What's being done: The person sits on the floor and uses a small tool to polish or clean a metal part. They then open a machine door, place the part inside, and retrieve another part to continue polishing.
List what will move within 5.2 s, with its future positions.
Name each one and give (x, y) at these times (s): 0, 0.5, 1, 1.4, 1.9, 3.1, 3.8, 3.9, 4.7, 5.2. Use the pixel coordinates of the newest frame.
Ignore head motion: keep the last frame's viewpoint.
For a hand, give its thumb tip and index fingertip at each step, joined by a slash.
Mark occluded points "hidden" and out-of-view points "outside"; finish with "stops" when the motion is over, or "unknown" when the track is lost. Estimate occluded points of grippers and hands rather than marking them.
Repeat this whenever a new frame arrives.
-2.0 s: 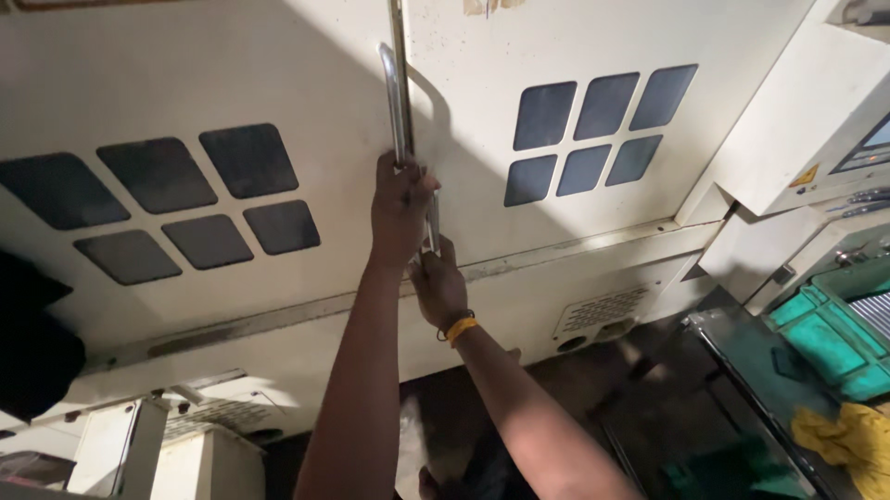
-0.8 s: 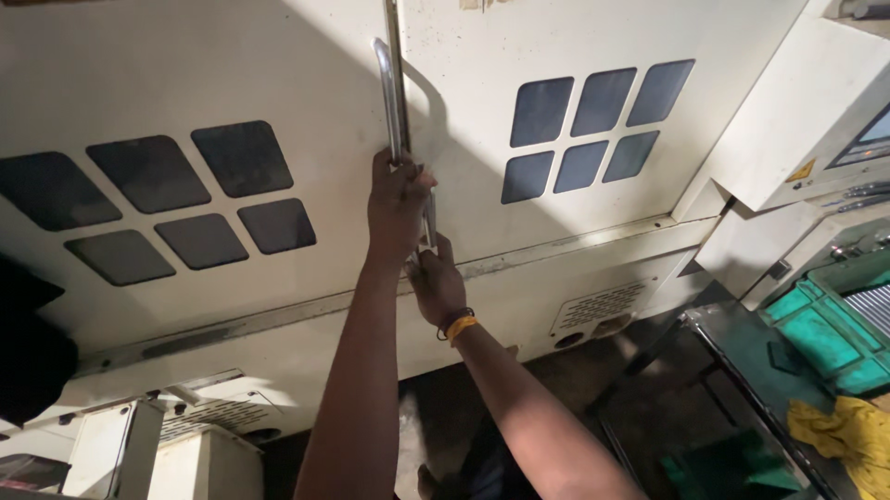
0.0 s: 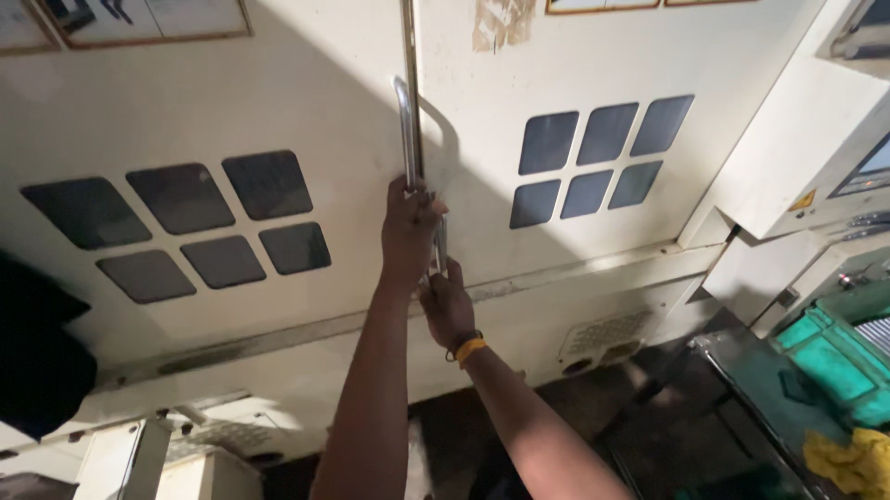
right hand: (420, 287)/(423, 288) (420, 289)/(426, 288) (421, 291)/(427, 291) (421, 291)/(426, 294) (419, 290)/(426, 292) (423, 289)/(420, 289) (433, 287)/(437, 257) stops

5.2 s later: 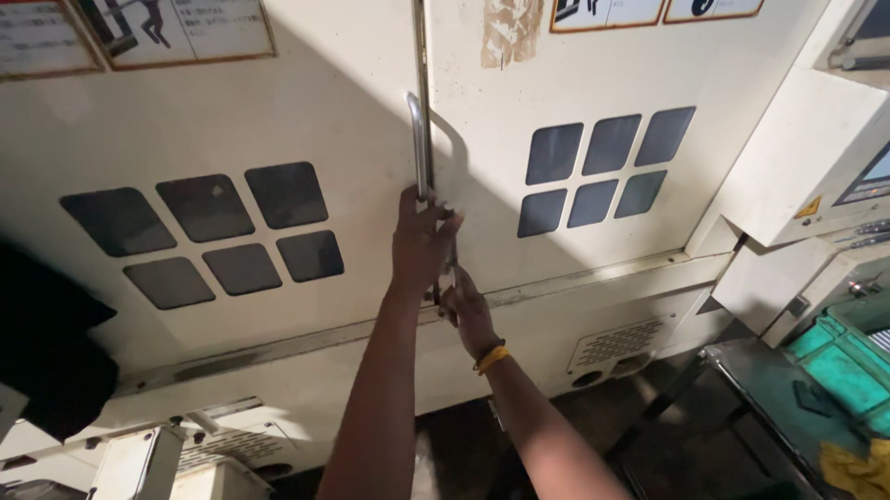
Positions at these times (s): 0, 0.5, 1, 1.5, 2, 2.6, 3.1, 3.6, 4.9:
right hand: (450, 290)/(449, 265) (438, 292)/(437, 288) (448, 283)/(443, 267) (436, 294)/(443, 268) (440, 289)/(441, 272) (449, 285)/(446, 264) (443, 295)/(448, 265) (451, 287)/(449, 264) (445, 293)/(442, 271)

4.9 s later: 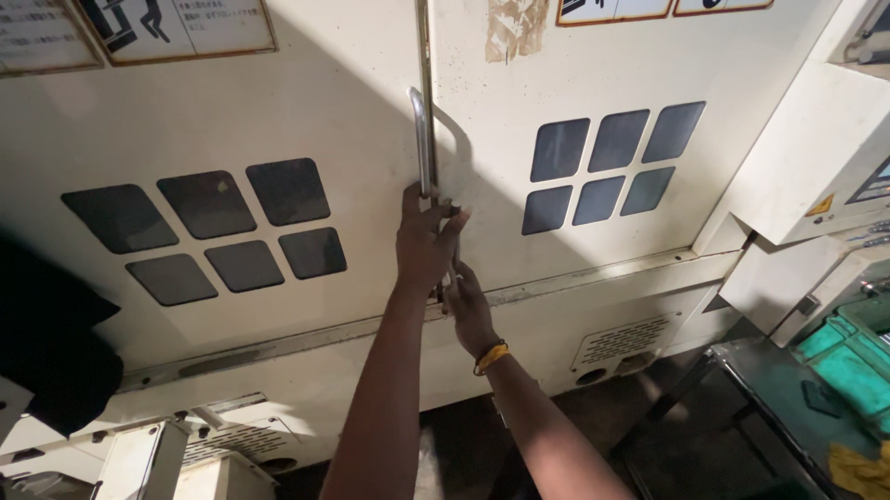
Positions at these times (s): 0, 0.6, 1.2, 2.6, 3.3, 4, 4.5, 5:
left hand: (466, 214)/(457, 213) (466, 213)/(458, 212) (465, 213)/(455, 212) (460, 218)/(454, 213) (443, 220)/(437, 217) (465, 208)/(454, 204) (468, 202)/(457, 201) (459, 210)/(448, 207)
right hand: (448, 291)/(445, 269) (444, 293)/(441, 272) (443, 288)/(435, 283) (450, 285)/(450, 261) (437, 287)/(438, 267) (451, 273)/(446, 251) (450, 271)/(446, 247) (443, 276)/(444, 249)

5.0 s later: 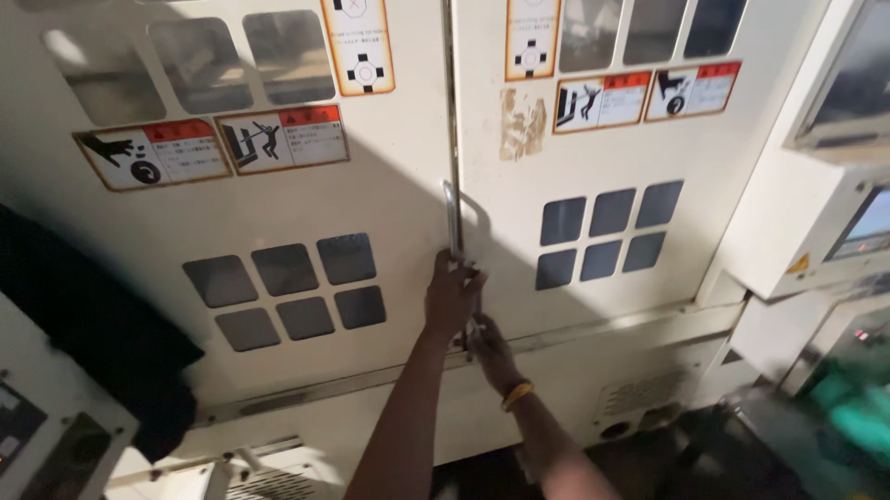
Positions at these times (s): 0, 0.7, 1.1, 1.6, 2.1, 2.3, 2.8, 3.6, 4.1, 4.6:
cream sliding machine door with long handle: (285, 211) (310, 258) (313, 259) (305, 249) (326, 233) (318, 246) (310, 252) stops
cream sliding machine door with short handle: (598, 174) (595, 235) (618, 226) (677, 187) (804, 259) stops
slim steel rod: hidden hidden hidden hidden (518, 299) (463, 289) (458, 282) (451, 270) (421, 267) (411, 266)
slim steel rod: hidden hidden hidden hidden (432, 251) (432, 251) (423, 264) hidden hidden (459, 272)
small metal hand tool: (464, 272) (464, 281) (462, 278) (420, 284) (418, 317) (416, 337) (412, 360) (413, 367) (418, 361) (392, 353)
left hand: (485, 277)/(476, 274) (482, 282)/(478, 278) (477, 277)/(465, 278) (433, 284)/(431, 282) (421, 316)/(415, 310) (423, 330)/(415, 326) (423, 353)/(410, 349) (425, 360)/(419, 361) (431, 351)/(419, 351) (396, 341)/(386, 339)
right hand: (471, 330)/(471, 307) (476, 336)/(473, 317) (495, 319)/(495, 326) (571, 297)/(566, 289) (520, 310)/(521, 305) (458, 297)/(459, 291) (407, 268)/(412, 261) (457, 245)/(438, 247) (421, 264)/(418, 258) (456, 263)/(447, 264)

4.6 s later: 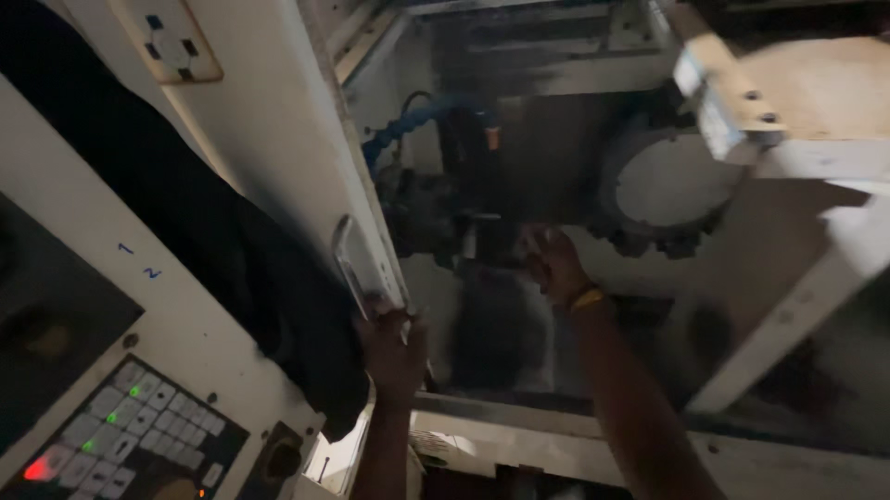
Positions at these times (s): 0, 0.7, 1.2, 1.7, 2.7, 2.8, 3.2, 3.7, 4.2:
cream sliding machine door with long handle: (271, 181) hidden hidden (492, 329) (440, 216) (435, 225) (429, 215) stops
slim steel rod: (533, 243) outside outside outside stops
slim steel rod: hidden hidden outside outside outside outside (886, 178) hidden hidden
slim steel rod: hidden hidden hidden outside (777, 300) (791, 271) hidden hidden hidden
small metal hand tool: (407, 328) hidden hidden hidden (642, 381) (643, 385) hidden hidden hidden
right hand: (541, 226)/(530, 224) outside outside outside (759, 307)/(770, 304) (771, 269)/(784, 254) (802, 220)/(806, 209) (762, 231)/(802, 209) (802, 213)/(801, 211)

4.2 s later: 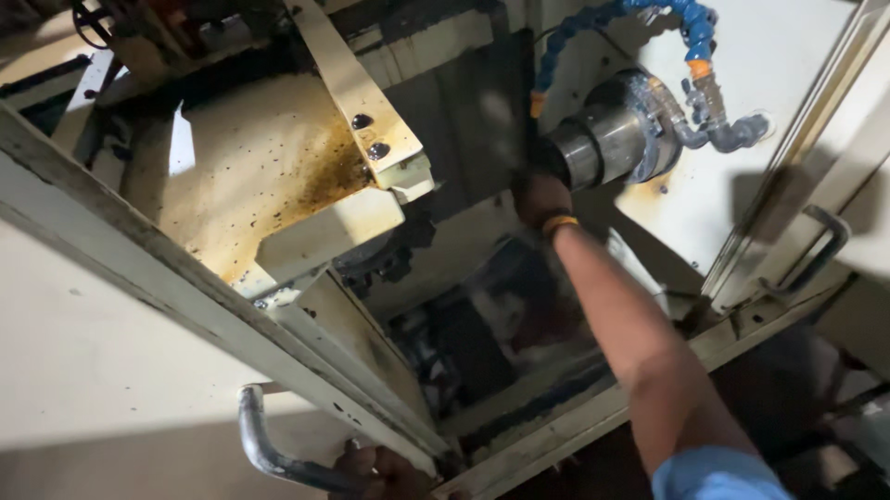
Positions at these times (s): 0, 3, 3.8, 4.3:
cream sliding machine door with short handle: (837, 187) (647, 228) (666, 283) (666, 283)
left hand: (438, 437)/(415, 442) outside outside outside
right hand: (509, 185)/(511, 181) (513, 451)/(511, 401) outside outside

